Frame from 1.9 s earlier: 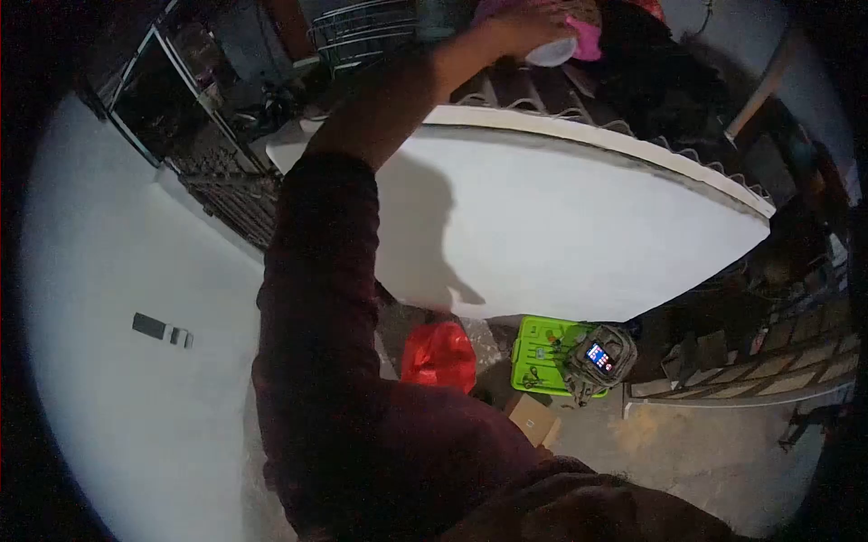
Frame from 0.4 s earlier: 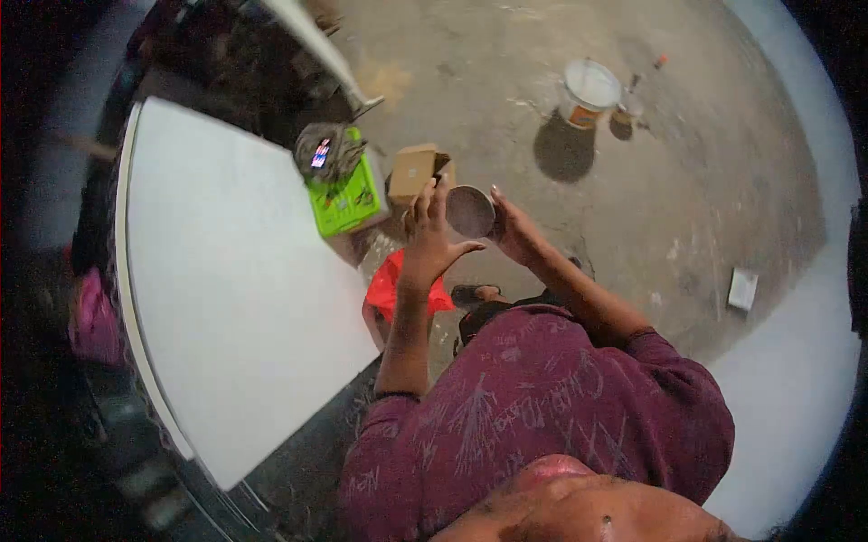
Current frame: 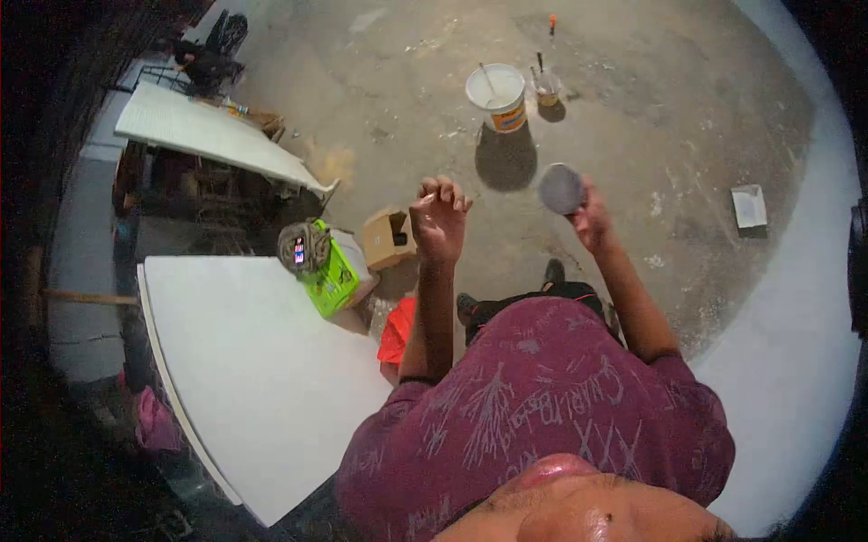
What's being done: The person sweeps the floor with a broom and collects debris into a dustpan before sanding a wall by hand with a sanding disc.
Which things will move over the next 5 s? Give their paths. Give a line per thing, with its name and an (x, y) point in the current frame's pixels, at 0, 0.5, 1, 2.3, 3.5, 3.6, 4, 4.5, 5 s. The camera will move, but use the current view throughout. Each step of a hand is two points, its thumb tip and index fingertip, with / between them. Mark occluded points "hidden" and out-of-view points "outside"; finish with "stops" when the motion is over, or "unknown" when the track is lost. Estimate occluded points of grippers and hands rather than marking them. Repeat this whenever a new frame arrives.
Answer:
round yellow and black sanding disc: (562, 188) (709, 234) (751, 210) (775, 58) outside hidden outside hidden hidden
left hand: (427, 198)/(431, 198) (679, 107)/(677, 117) (745, 84)/(744, 90) outside unknown
right hand: (575, 190)/(561, 182) (726, 248)/(719, 235) (762, 222)/(757, 210) (786, 67)/(779, 61) unknown

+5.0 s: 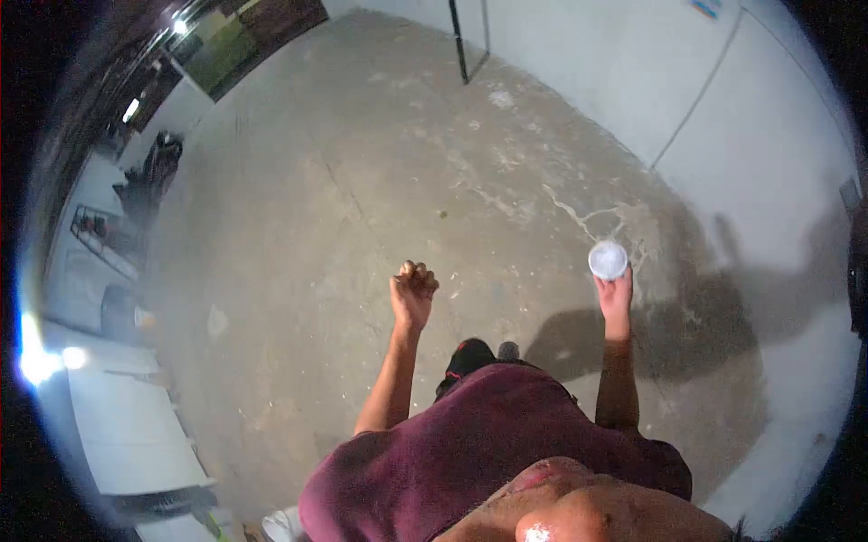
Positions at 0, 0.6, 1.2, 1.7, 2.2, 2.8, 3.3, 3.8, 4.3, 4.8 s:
round yellow and black sanding disc: (608, 260) (535, 146) (495, 87) (409, 63) (431, 44) (405, 21) (410, 10) (414, 3) outside outside
left hand: (406, 275)/(410, 278) (372, 141)/(376, 148) (361, 83)/(369, 84) (340, 87)/(345, 92) (340, 40)/(340, 44) (353, 29)/(355, 31) (367, 10)/(366, 13) (369, 2)/(370, 4) (358, 5)/(360, 6) outside
right hand: (621, 270)/(620, 257) (549, 140)/(538, 140) (506, 80)/(500, 85) (418, 55)/(411, 60) (439, 37)/(432, 42) (413, 12)/(410, 19) (412, 7)/(412, 11) outside/(416, 3) outside outside

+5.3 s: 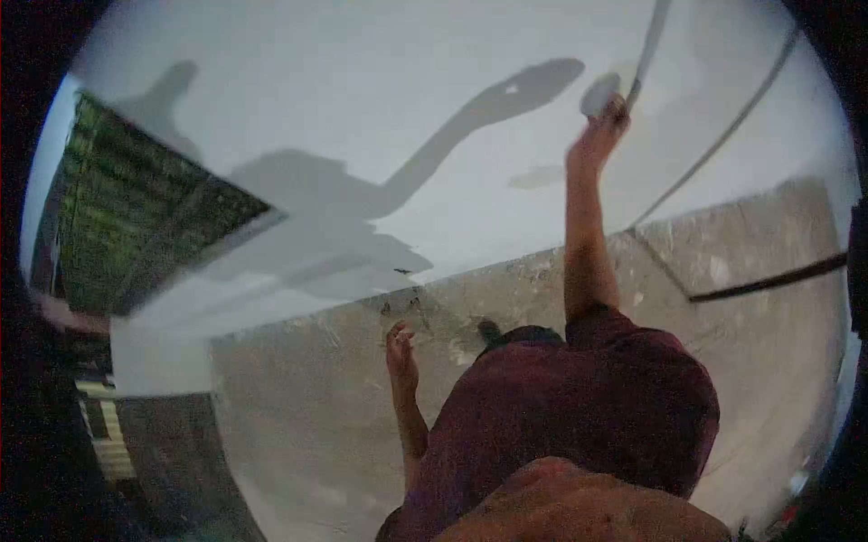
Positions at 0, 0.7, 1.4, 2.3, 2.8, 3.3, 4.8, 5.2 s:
round yellow and black sanding disc: (601, 95) (593, 88) (585, 97) (546, 106) (538, 63) (522, 68) (517, 86) (478, 139)
left hand: (403, 334)/(403, 323) (425, 273)/(417, 250) (445, 252)/(439, 229) (502, 217)/(489, 185) (458, 221)/(435, 189) (454, 232)/(433, 200) (398, 247)/(380, 227) (376, 257)/(361, 238)
right hand: (615, 102)/(615, 97) (579, 95)/(603, 86) (577, 108)/(599, 101) (544, 122)/(552, 109) (528, 82)/(546, 65) (512, 86)/(532, 66) (509, 100)/(516, 93) (470, 152)/(482, 138)

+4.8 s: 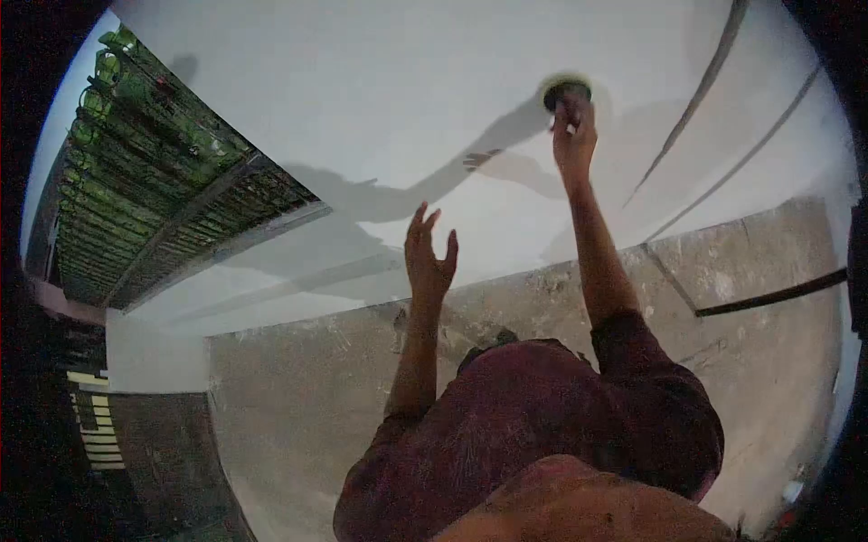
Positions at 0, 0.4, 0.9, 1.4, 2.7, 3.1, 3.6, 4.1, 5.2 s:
round yellow and black sanding disc: (567, 93) (525, 141) (520, 48) (542, 7) (555, 47) (558, 55) (458, 98) (485, 107) (458, 138)
left hand: (452, 233)/(437, 212) (430, 241)/(416, 222) (424, 260)/(415, 239) (415, 263)/(406, 244) (416, 265)/(405, 245) (424, 283)/(415, 261) (403, 291)/(390, 270) (398, 289)/(386, 272) (413, 276)/(405, 259)
right hand: (560, 105)/(565, 100) (518, 153)/(528, 141) (514, 59)/(535, 49) (538, 12)/(565, 10) (565, 54)/(586, 53) (551, 65)/(579, 60) (460, 115)/(474, 96) (477, 121)/(499, 112) (457, 149)/(465, 140)

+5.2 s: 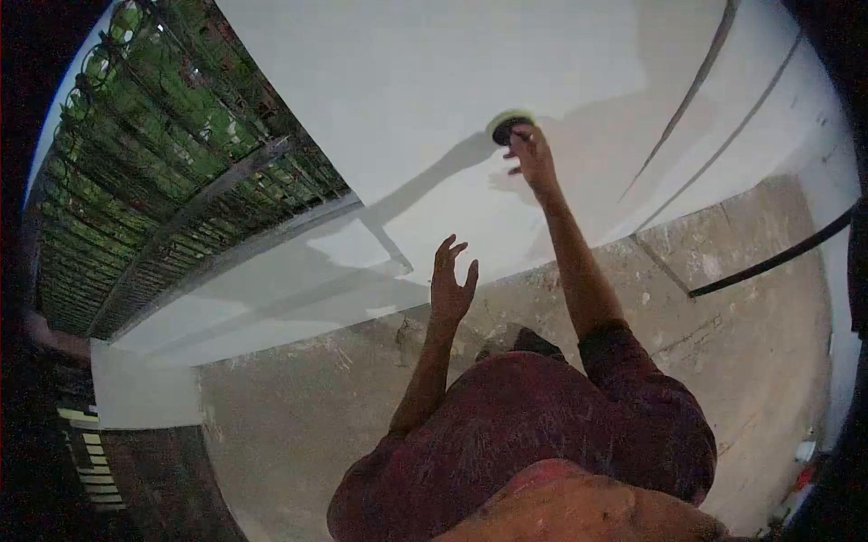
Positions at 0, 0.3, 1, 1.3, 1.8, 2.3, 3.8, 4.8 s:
round yellow and black sanding disc: (511, 127) (504, 138) (508, 121) (505, 173) (506, 167) (505, 161) (496, 262) (609, 370)
left hand: (475, 263)/(464, 247) (474, 266)/(464, 248) (457, 277)/(445, 261) (451, 283)/(437, 268) (446, 270)/(432, 255) (448, 269)/(436, 255) (496, 282)/(492, 267) (611, 387)/(612, 369)
right hand: (513, 137)/(515, 130) (508, 144)/(513, 140) (516, 132)/(518, 129) (508, 174)/(513, 173) (510, 171)/(515, 167) (510, 166)/(513, 166) (500, 272)/(491, 273) (604, 389)/(596, 384)

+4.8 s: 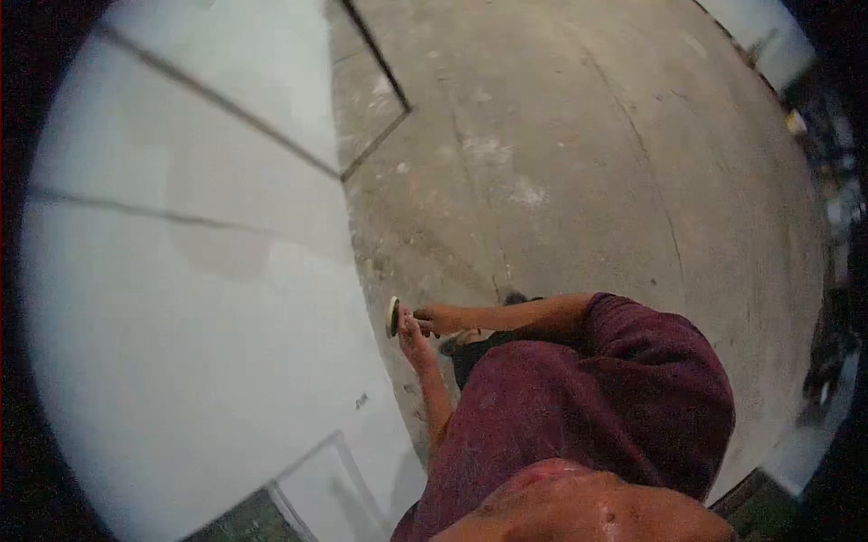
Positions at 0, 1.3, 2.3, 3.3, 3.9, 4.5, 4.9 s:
round yellow and black sanding disc: (395, 317) (319, 330) (291, 275) (269, 276) (273, 241) (262, 182) (265, 186)
left hand: (409, 321)/(399, 307) (334, 329)/(325, 318) (311, 276)/(301, 269) (282, 274)/(273, 273) (292, 238)/(278, 234) (280, 176)/(266, 176) (282, 181)/(270, 182)
right hand: (413, 325)/(416, 324) (484, 278)/(493, 281) (578, 221)/(576, 227) (411, 232)/(412, 227) (404, 214)/(403, 209) (366, 123)/(366, 125) (385, 127)/(382, 125)

